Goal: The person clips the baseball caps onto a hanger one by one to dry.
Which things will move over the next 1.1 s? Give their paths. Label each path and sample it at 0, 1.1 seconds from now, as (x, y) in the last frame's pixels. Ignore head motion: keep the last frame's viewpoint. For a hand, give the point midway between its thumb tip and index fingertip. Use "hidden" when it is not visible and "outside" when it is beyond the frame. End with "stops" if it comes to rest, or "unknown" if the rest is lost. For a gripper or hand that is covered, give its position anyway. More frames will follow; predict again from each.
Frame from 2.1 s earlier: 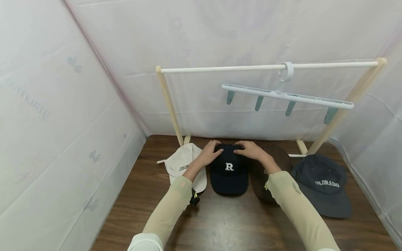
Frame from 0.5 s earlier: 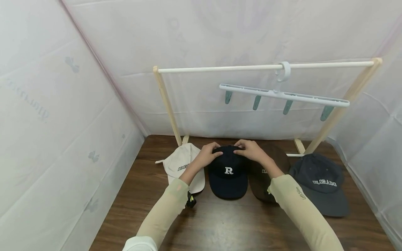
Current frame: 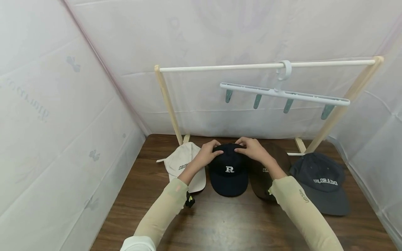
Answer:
navy baseball cap with white R: (229, 169) (231, 161)

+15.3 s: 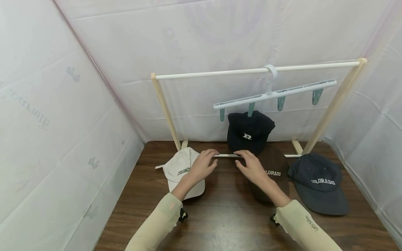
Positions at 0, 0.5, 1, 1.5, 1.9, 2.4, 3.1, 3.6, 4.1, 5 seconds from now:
left hand: (213, 157) (205, 157) (195, 157) (183, 158) (174, 161) (168, 161) (171, 158) (170, 160) (170, 158) (168, 156)
right hand: (230, 157) (225, 157) (224, 158) (218, 157) (209, 158) (206, 160) (202, 159) (200, 158) (197, 156) (192, 152)

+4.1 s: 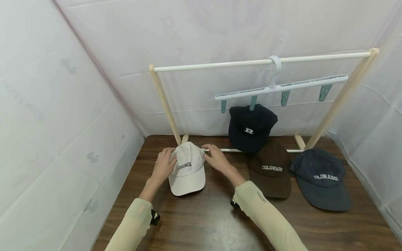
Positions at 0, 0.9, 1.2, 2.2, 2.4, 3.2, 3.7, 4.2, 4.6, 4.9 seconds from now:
right hand: (198, 151) (193, 147) (192, 145) (187, 142) (185, 143) (183, 142) (182, 145) stops

